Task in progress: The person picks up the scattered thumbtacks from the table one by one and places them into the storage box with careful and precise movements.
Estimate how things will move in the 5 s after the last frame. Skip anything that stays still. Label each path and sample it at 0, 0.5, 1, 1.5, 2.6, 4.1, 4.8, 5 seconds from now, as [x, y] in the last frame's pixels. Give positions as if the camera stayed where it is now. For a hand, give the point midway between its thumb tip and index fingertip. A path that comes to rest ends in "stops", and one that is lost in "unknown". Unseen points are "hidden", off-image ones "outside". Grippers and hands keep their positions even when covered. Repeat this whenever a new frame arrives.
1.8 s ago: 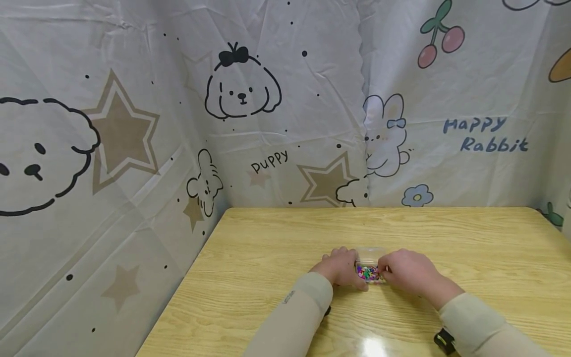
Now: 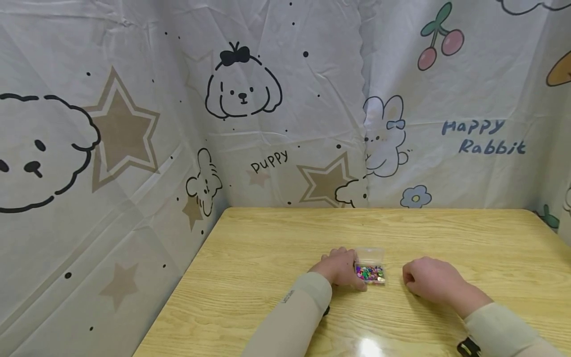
right hand: [400, 280] [397, 276] [385, 273] [374, 270] [368, 272] [406, 283] [403, 283] [396, 280]

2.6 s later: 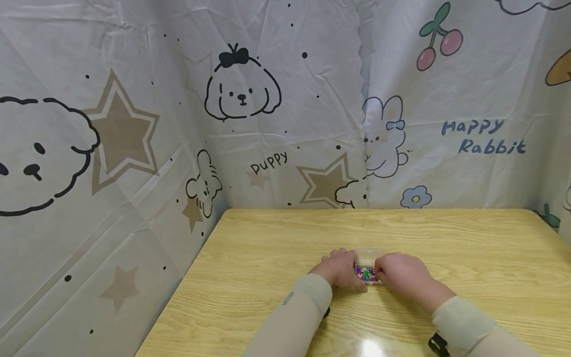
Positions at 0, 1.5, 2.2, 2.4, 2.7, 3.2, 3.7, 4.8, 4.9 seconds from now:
right hand: [369, 273] [407, 284] [404, 283] [397, 281] [383, 277] [372, 272] [368, 272] [375, 276] [374, 275]

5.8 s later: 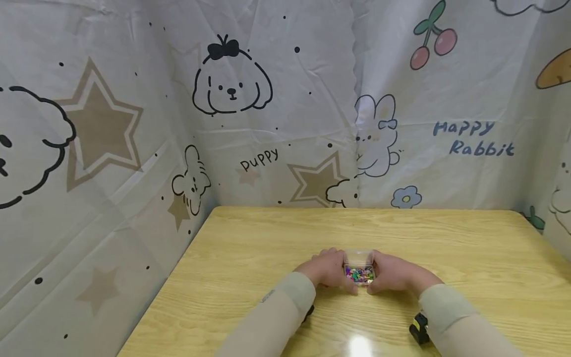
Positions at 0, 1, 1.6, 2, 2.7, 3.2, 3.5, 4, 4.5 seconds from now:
left hand: [344, 276] [325, 274] [327, 274] [334, 272] [342, 272] [336, 272] [322, 271] [316, 277] [318, 278]

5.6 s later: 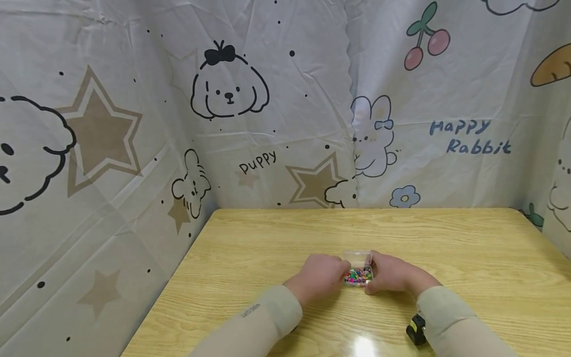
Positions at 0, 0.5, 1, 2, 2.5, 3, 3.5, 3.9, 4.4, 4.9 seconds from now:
left hand: [334, 271] [337, 274] [327, 268] [315, 266] [317, 263] [327, 267] [336, 272] [338, 276] [332, 268] [321, 261]

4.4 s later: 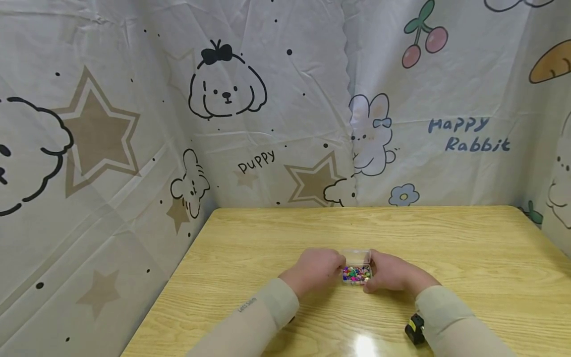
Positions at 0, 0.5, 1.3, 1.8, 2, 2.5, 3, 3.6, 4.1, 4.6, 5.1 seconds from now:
left hand: [331, 266] [320, 260] [321, 262] [328, 262] [331, 264] [337, 267] [335, 269] [326, 265] [317, 276] [319, 277] [327, 271]

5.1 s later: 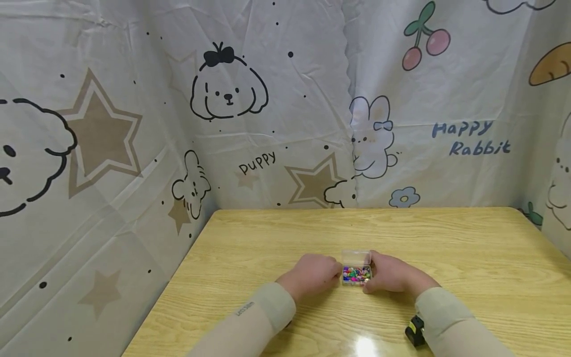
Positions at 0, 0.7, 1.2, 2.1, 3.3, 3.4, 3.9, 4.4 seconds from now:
left hand: [327, 273] [337, 270] [333, 271] [316, 266] [328, 265] [330, 265] [335, 269] [335, 270]

